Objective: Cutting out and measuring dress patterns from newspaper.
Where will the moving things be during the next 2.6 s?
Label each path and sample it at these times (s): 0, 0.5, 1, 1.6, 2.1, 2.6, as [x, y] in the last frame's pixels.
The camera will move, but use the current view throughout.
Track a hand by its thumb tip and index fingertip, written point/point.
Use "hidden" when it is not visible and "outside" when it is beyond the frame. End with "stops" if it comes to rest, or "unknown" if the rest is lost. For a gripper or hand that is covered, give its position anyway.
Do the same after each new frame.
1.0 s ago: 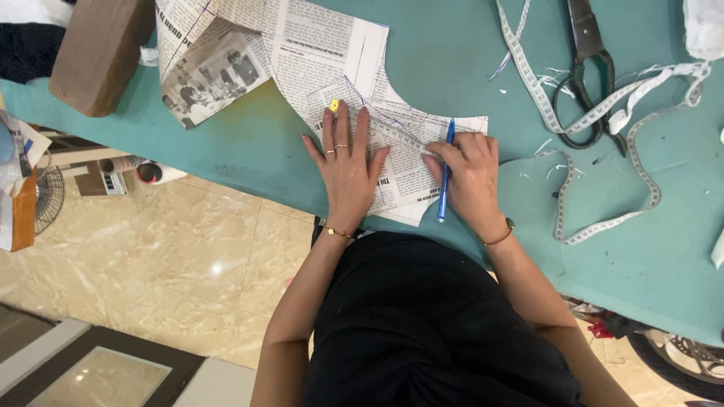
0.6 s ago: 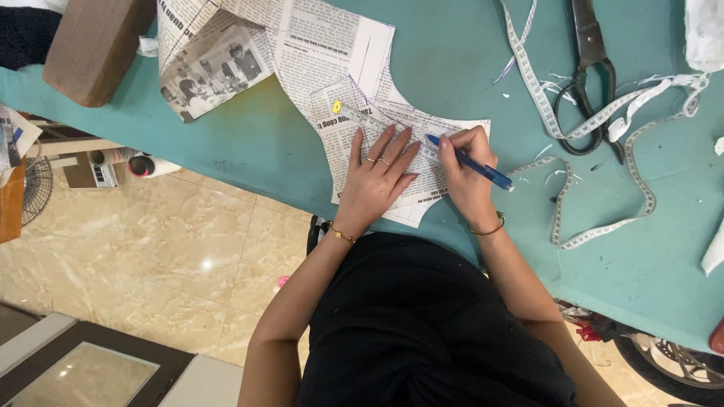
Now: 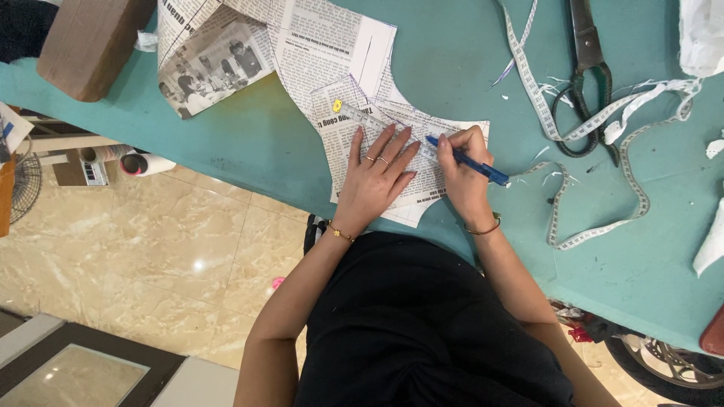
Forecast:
blue ballpoint pen: [468, 162] [476, 165] [457, 173] stops
left hand: [415, 176]/[417, 145] [416, 173]/[416, 144] [413, 155]/[412, 142] [409, 152]/[415, 144] [409, 150]/[415, 144] [393, 144]/[396, 139]
right hand: [441, 138]/[454, 147] [453, 142]/[452, 139] [434, 159]/[435, 150] stops

